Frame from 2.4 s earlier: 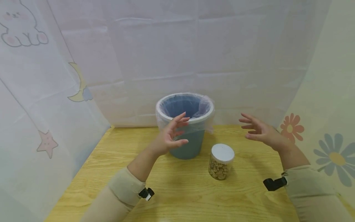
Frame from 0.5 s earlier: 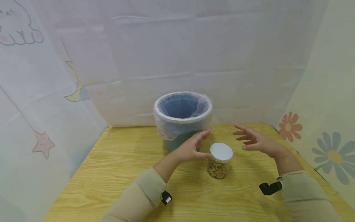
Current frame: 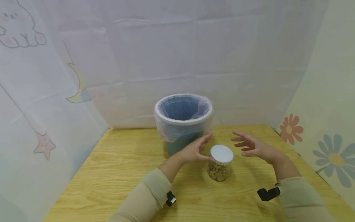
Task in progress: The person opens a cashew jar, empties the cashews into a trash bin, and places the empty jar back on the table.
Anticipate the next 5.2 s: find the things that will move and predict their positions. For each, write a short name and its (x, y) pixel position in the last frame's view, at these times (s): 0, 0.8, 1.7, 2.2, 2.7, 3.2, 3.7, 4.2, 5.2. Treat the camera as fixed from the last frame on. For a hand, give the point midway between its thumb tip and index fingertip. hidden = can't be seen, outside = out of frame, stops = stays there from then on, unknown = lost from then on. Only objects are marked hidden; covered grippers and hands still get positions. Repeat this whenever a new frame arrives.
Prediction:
left hand: (217, 147) (217, 150) (218, 152) (220, 153) (221, 154) (221, 154) (221, 155) (222, 158) (222, 152)
right hand: (241, 143) (238, 146) (237, 150) (235, 152) (234, 154) (232, 158) (229, 159) (229, 159) (228, 152)

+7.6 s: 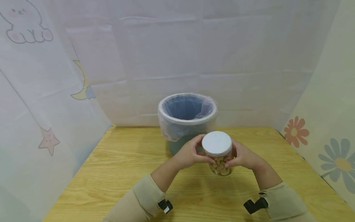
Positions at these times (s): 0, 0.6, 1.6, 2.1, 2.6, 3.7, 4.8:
white jar lid: (217, 142) (216, 144) (210, 146) (209, 148) stops
left hand: (217, 150) (211, 149) (210, 145) (213, 148) (214, 149) stops

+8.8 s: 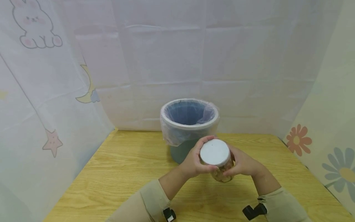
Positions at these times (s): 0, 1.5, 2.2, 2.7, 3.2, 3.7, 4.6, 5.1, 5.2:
left hand: (220, 152) (214, 151) (218, 157) (217, 157) (219, 153) (218, 152) (213, 148) stops

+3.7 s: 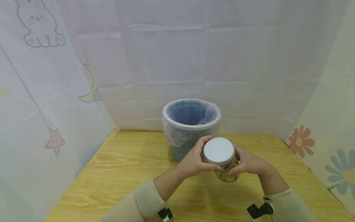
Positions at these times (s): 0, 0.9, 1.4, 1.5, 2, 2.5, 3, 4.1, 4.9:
left hand: (220, 152) (215, 148) (217, 149) (217, 150) (220, 151) (218, 147) (213, 146) stops

